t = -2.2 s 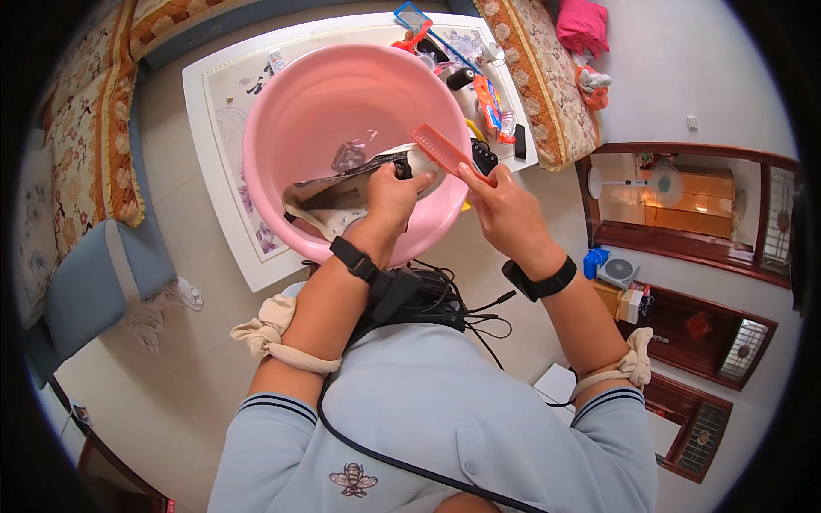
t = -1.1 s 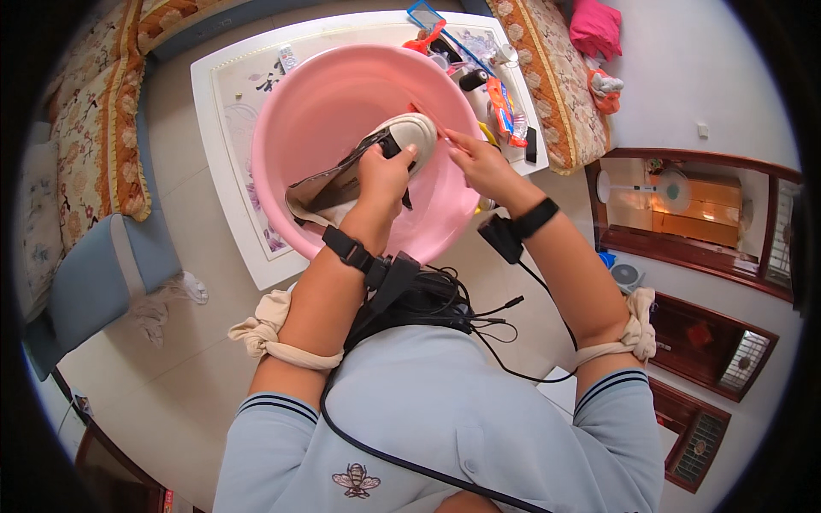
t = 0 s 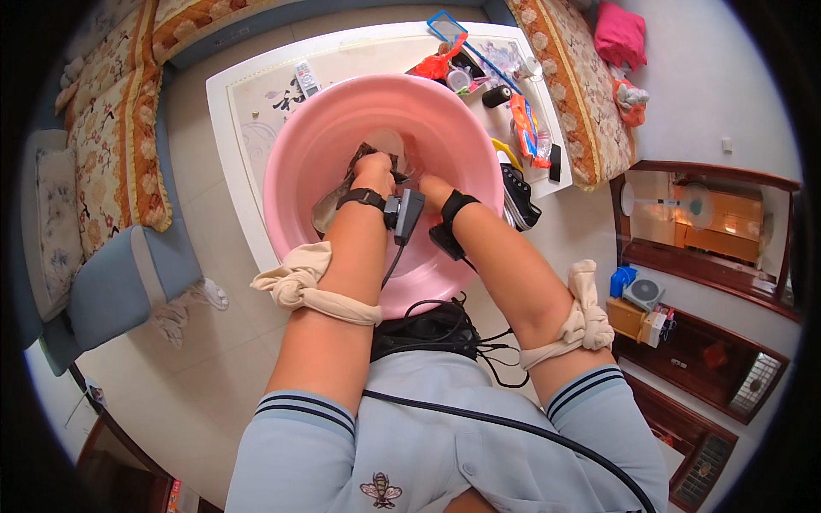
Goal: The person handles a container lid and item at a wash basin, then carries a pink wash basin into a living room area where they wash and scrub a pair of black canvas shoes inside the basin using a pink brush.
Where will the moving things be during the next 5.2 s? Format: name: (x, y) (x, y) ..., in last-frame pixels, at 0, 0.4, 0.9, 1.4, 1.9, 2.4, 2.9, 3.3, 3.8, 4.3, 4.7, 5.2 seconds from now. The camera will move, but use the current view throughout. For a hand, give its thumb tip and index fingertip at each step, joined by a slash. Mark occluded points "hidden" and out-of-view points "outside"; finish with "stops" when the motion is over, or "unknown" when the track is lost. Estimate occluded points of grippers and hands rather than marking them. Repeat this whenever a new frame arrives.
black canvas shoe with white sole: (359, 177) (391, 154) (391, 169) (402, 174) (390, 181) (377, 186) (382, 201) (388, 209) (394, 209) (382, 202) (374, 194) (379, 194)
pink scrub brush: (412, 156) (427, 162) (409, 161) (418, 128) (409, 153) (419, 197) (402, 191) (410, 183) (406, 163) (398, 157) (413, 188) (417, 146)
left hand: (383, 156)/(386, 159) (373, 134)/(391, 141) (380, 147)/(393, 150) (387, 150)/(400, 153) (376, 151)/(389, 154) (389, 185)/(391, 187) (374, 170)/(385, 172) (375, 178)/(386, 174) (379, 177)/(390, 172) (366, 166)/(378, 163) (347, 149)/(368, 147) (383, 182)/(392, 173)
right hand: (412, 193)/(416, 185) (441, 206)/(433, 174) (435, 198)/(417, 173) (441, 173)/(424, 146) (429, 191)/(416, 163) (421, 215)/(414, 187) (428, 229)/(414, 200) (427, 218)/(411, 191) (421, 200)/(406, 181) (419, 188)/(407, 167) (405, 212)/(405, 208) (428, 167)/(416, 168)

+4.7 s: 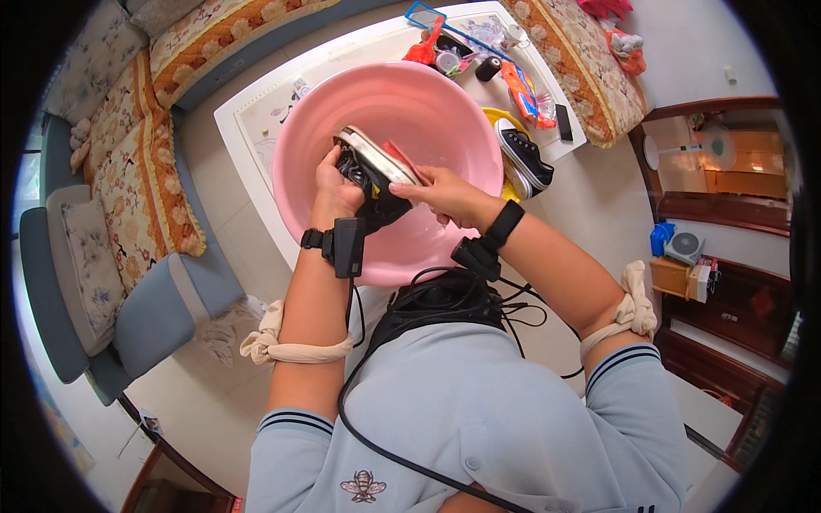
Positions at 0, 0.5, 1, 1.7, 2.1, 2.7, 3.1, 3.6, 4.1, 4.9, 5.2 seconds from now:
black canvas shoe with white sole: (375, 177) (373, 172) (352, 164) (386, 166) (390, 171) (399, 169) (399, 164) (393, 165) (368, 185) (369, 162) (373, 163)
pink scrub brush: (405, 162) (399, 123) (401, 143) (396, 120) (423, 150) (438, 143) (424, 111) (406, 106) (419, 145) (434, 133) (436, 154)
left hand: (344, 144)/(363, 139) (372, 159)/(382, 152) (325, 151)/(348, 139) (363, 123)/(392, 129) (385, 131)/(404, 137) (407, 131)/(423, 135) (400, 129)/(422, 136) (394, 126)/(417, 131) (334, 144)/(369, 149) (391, 201)/(378, 183) (392, 204)/(375, 181)
right hand: (400, 183)/(405, 183) (411, 138)/(406, 145) (418, 168)/(410, 160) (423, 163)/(412, 130) (451, 191)/(442, 157) (454, 173)/(449, 147) (437, 134)/(433, 131) (417, 129)/(413, 129) (418, 175)/(422, 144) (441, 159)/(441, 155) (446, 174)/(447, 166)

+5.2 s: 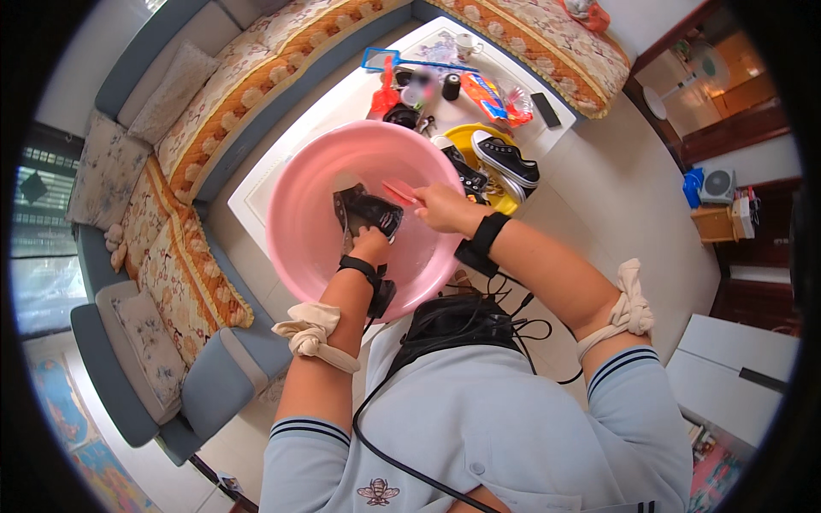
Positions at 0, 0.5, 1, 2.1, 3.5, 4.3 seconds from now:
black canvas shoe with white sole: (364, 215) (356, 218) (347, 224) (339, 213) (311, 227) (336, 237)
pink scrub brush: (403, 194) (407, 199) (402, 196) (408, 169) hidden (495, 196)
black canvas shoe with white sole: (464, 172) (464, 172) (464, 172) (464, 172) (464, 172) (461, 149)
left hand: (391, 247)/(373, 230) (383, 259)/(356, 224) (362, 241)/(353, 228) (303, 215)/(329, 193) (343, 227)/(315, 233) (381, 255)/(348, 242)
right hand: (417, 209)/(417, 201) (424, 228)/(414, 211) (422, 217)/(414, 206) (434, 180)/(418, 173) (479, 198)/(482, 189) (473, 158)/(468, 156)

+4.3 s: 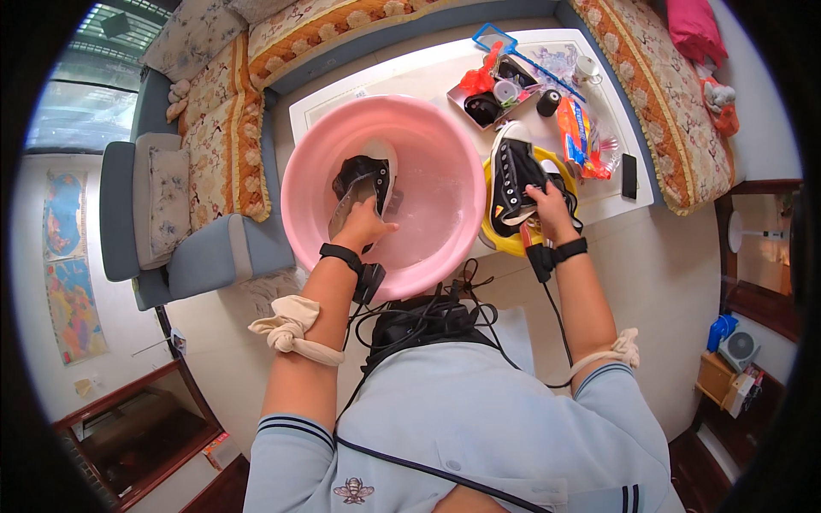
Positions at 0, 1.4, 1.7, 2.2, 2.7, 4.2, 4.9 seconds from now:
black canvas shoe with white sole: (364, 190) (382, 185) (386, 187) (388, 190) (386, 199) (388, 199) (360, 162)
black canvas shoe with white sole: (513, 177) (399, 190) (407, 185) (416, 184) (404, 198) (398, 192) (376, 165)
left hand: (394, 228)/(374, 199) (400, 239)/(397, 191) (390, 244)/(402, 230) (405, 236)/(406, 230) (375, 183)/(363, 178) (396, 192)/(407, 197) (375, 185)/(370, 148)
right hand: (529, 187)/(526, 182) (423, 231)/(413, 188) (429, 226)/(418, 188) (440, 216)/(417, 180) (426, 185)/(441, 176) (413, 205)/(427, 201) (412, 173)/(442, 118)

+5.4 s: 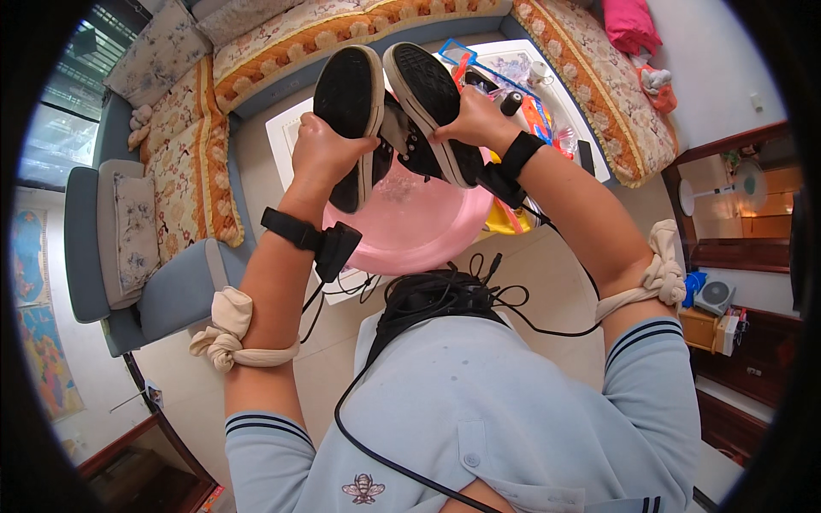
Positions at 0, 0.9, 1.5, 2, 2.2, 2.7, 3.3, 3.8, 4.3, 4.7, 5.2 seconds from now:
black canvas shoe with white sole: (350, 122) (372, 186) (370, 200) (373, 200) (375, 196) (371, 187) (362, 155) (350, 131) (366, 168) (371, 183) (372, 191)
black canvas shoe with white sole: (432, 113) (419, 173) (412, 184) (415, 191) (418, 189) (422, 172) (429, 141) (426, 114) (423, 152) (420, 178) (421, 183)
left hand: (374, 143)/(318, 123) (388, 193)/(340, 172) (378, 218)/(351, 197) (378, 215)/(376, 214) (382, 213)/(379, 210) (376, 195)/(342, 176) (372, 168)/(343, 142) (364, 149)/(319, 119) (377, 180)/(339, 154) (388, 199)/(349, 179) (375, 204)/(351, 186)
right hand: (435, 139)/(462, 107) (411, 188)/(435, 165) (411, 197)/(424, 184) (423, 197)/(426, 194) (424, 194)/(428, 190) (426, 180)/(435, 172) (419, 151)/(438, 120) (422, 124)/(450, 106) (411, 166)/(434, 131) (410, 190)/(440, 168) (408, 199)/(437, 174)

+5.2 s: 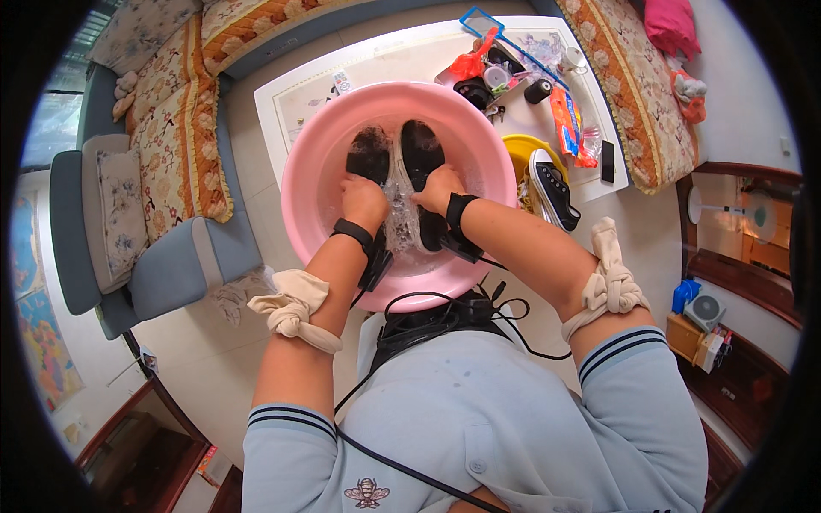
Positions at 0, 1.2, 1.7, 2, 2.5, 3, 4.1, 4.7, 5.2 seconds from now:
black canvas shoe with white sole: (369, 183) (371, 186) (363, 177) (359, 162) (358, 160) (373, 194) (373, 192) (368, 190) (354, 170)
black canvas shoe with white sole: (426, 182) (424, 183) (428, 170) (437, 155) (431, 150) (424, 186) (422, 187) (423, 181) (423, 150)
left hand: (372, 199)/(345, 176) (377, 199)/(366, 190) (378, 197)/(352, 179) (374, 177)/(346, 153) (378, 179)/(334, 151) (395, 208)/(349, 185) (381, 202)/(373, 198) (392, 198)/(339, 177) (381, 176)/(335, 151)
right hand: (410, 201)/(445, 173) (417, 195)/(431, 187) (416, 186)/(444, 165) (422, 171)/(455, 137) (416, 172)/(455, 146) (409, 200)/(451, 168) (421, 199)/(425, 194) (411, 194)/(447, 164) (408, 175)/(440, 119)

